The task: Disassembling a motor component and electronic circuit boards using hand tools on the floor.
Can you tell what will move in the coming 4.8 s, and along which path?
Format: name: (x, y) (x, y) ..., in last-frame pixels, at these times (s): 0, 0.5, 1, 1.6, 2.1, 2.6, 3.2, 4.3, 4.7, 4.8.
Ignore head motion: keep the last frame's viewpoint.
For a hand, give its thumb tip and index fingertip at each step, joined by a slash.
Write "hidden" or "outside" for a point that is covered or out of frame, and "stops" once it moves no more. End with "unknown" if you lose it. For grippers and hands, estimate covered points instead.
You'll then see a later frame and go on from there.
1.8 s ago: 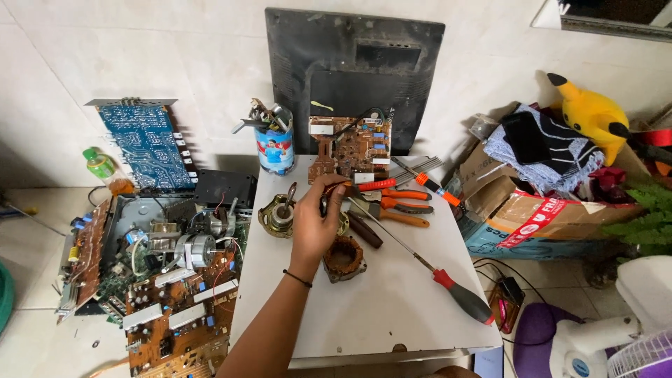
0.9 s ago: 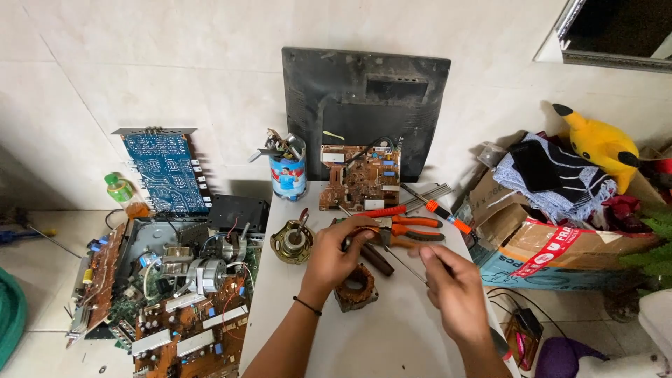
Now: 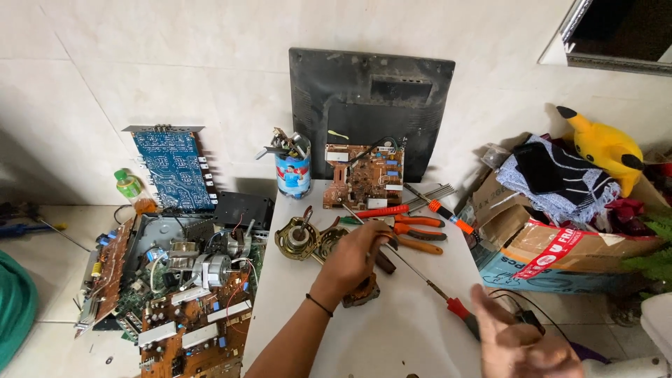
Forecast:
small coil of copper wire: (378, 239) (383, 255) (383, 256) (383, 255) (386, 257) (383, 257) (387, 259) (349, 228) (346, 232) (345, 235)
left hand: (384, 242)/(386, 228) (397, 259)/(403, 253) (402, 261)/(407, 258) (404, 258)/(409, 254) (404, 257)/(410, 249) (403, 257)/(407, 250) (404, 263)/(410, 258) (364, 228)/(366, 222) (367, 236)/(369, 233) (366, 238)/(370, 235)
right hand: (558, 334)/(505, 303) (458, 273)/(449, 262) (433, 262)/(434, 252) (416, 260)/(418, 254) (417, 263)/(417, 251) (416, 268)/(411, 256) (414, 265)/(414, 253) (376, 226)/(372, 223) (376, 238)/(374, 234) (375, 241)/(375, 237)

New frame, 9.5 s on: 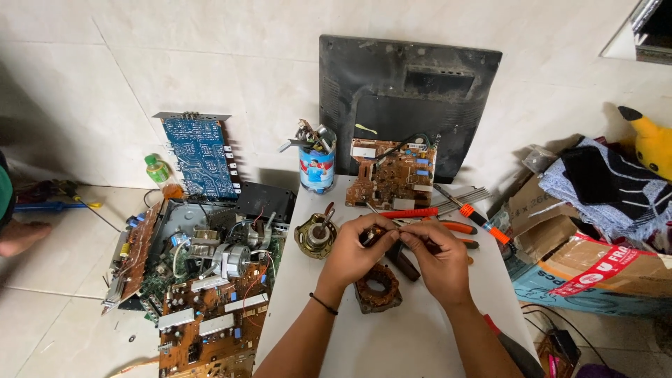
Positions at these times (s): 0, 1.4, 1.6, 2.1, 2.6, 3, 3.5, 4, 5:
small coil of copper wire: (373, 234) (371, 236) (372, 239) (371, 232) (373, 222) (343, 209) (362, 214) (382, 227) (388, 232)
left hand: (394, 233)/(397, 231) (390, 233)/(394, 229) (393, 237)/(397, 234) (393, 242)/(392, 228) (387, 224)/(389, 219) (355, 206)/(355, 198) (369, 210)/(375, 203) (390, 226)/(395, 204) (396, 229)/(397, 216)
right hand: (402, 233)/(398, 230) (403, 235)/(398, 236) (411, 233)/(403, 236) (421, 231)/(415, 228) (418, 229)/(404, 226) (432, 219)/(419, 215) (405, 233)/(399, 224) (402, 230)/(398, 233) (428, 220)/(410, 210)

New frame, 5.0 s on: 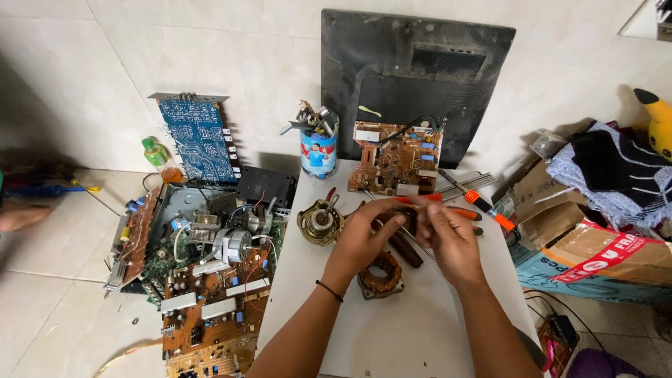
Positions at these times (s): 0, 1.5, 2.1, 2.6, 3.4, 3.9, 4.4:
small coil of copper wire: (393, 217) (363, 218) (370, 223) (378, 232) (363, 270) (361, 273) (357, 275)
left hand: (401, 214)/(402, 201) (383, 204)/(389, 205) (393, 214)/(400, 216) (404, 236)/(402, 233) (380, 272)/(376, 269) (382, 276)/(375, 273) (378, 283)/(378, 277)
right hand: (434, 205)/(415, 194) (416, 218)/(414, 219) (398, 225)/(396, 211) (424, 284)/(428, 277) (391, 309)/(398, 309) (387, 302)/(395, 299) (386, 301)/(394, 300)

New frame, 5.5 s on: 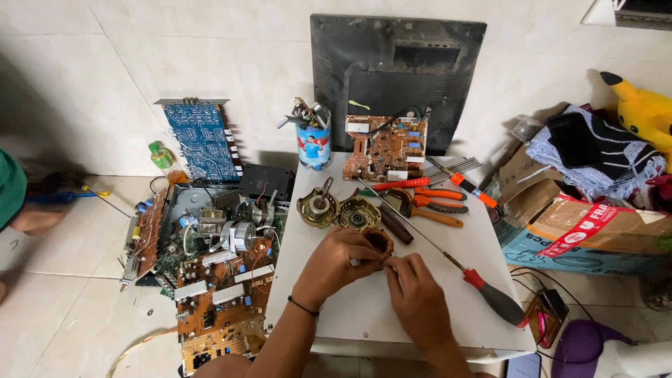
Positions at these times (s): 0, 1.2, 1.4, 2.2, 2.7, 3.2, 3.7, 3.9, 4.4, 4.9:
small coil of copper wire: (358, 260) (357, 261) (357, 261) (356, 260) (356, 256) (356, 257) (358, 255) (358, 256) (357, 253) (342, 242)
left hand: (377, 266)/(379, 260) (373, 263)/(377, 263) (377, 265)/(378, 262) (377, 265)/(377, 258) (375, 266)/(376, 256) (375, 267)/(377, 257) (375, 266)/(376, 255) (375, 266)/(377, 255) (378, 265)/(380, 241) (368, 238)/(371, 236)
right hand: (387, 274)/(389, 264) (384, 244)/(378, 244) (384, 243)/(380, 242) (386, 253)/(387, 242) (388, 255)/(390, 245) (388, 256)/(389, 246) (390, 259)/(390, 251) (393, 259)/(392, 251) (400, 248)/(402, 241) (384, 222)/(382, 224)

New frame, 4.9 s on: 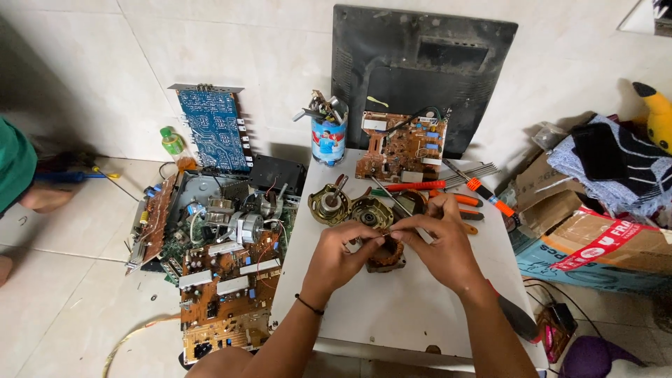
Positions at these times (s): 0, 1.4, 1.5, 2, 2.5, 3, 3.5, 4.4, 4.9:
left hand: (381, 242)/(385, 240) (377, 281)/(383, 233) (376, 282)/(384, 234) (376, 281)/(382, 234) (377, 281)/(382, 234) (378, 282)/(382, 235) (381, 282)/(382, 233) (385, 247)/(385, 247) (383, 241)/(379, 248)
right hand: (399, 226)/(396, 228) (396, 248)/(392, 250) (396, 249)/(392, 252) (393, 253)/(393, 258) (391, 253)/(392, 259) (392, 258)/(395, 262) (394, 246)/(399, 250) (399, 239)/(397, 239) (397, 243)/(393, 242)

